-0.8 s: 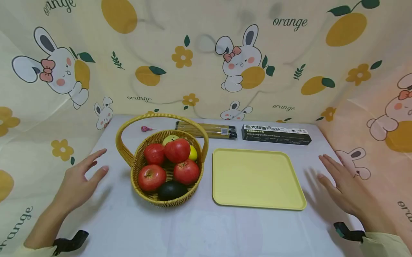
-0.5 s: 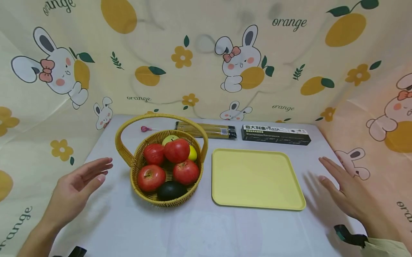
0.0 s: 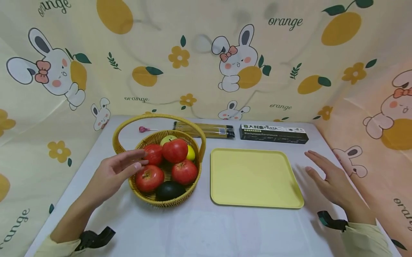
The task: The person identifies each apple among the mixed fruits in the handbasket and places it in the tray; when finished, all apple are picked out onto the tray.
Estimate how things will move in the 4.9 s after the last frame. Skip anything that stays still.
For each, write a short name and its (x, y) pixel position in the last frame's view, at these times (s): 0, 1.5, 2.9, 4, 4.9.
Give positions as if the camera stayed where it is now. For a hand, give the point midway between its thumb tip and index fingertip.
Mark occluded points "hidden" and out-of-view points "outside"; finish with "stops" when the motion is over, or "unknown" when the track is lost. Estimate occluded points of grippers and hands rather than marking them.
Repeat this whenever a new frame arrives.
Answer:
red apple: (175, 151) (177, 150) (249, 164) (272, 156) (273, 162)
left hand: (149, 158) (179, 147) (255, 161) (278, 154) (280, 154)
right hand: (309, 160) (291, 166) stops

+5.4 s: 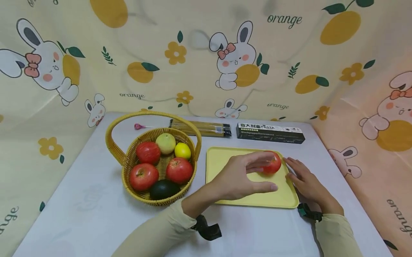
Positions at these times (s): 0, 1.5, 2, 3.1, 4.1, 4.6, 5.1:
red apple: (179, 171) (181, 170) (182, 170) (182, 163) (240, 166) (250, 158) (245, 158)
left hand: (277, 170) (188, 166) (188, 167) (190, 159) (252, 165) (258, 155) (252, 156)

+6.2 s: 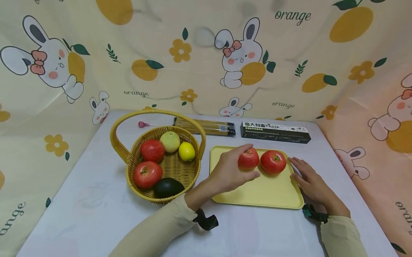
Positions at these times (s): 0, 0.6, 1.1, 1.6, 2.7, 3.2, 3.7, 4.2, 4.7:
red apple: (147, 175) (147, 175) (147, 175) (149, 174) (159, 171) (185, 175) (236, 180) (262, 184) (272, 185)
left hand: (260, 159) (210, 179) (155, 174) (155, 173) (168, 170) (193, 175) (244, 179) (271, 183) (280, 184)

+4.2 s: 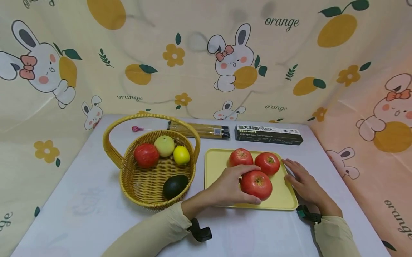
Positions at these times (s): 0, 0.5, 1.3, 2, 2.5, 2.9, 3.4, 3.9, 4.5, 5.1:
red apple: (256, 186) (266, 187) stops
red apple: (146, 156) (146, 156) (146, 156) (146, 156) (146, 156) (146, 156) (148, 153) (148, 162) (152, 165) (182, 174)
left hand: (265, 185) (274, 185) (273, 189) (261, 187) (198, 179) (162, 164) (160, 154) (159, 163) (163, 165) (192, 172)

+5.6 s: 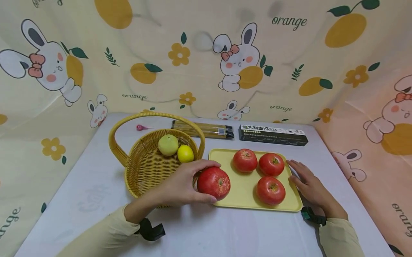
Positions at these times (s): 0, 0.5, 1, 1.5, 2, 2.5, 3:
red apple: (214, 183) (231, 188) (237, 188) (240, 188) stops
left hand: (223, 183) (241, 186) (246, 187) (249, 185) (249, 185) (250, 185) (248, 179)

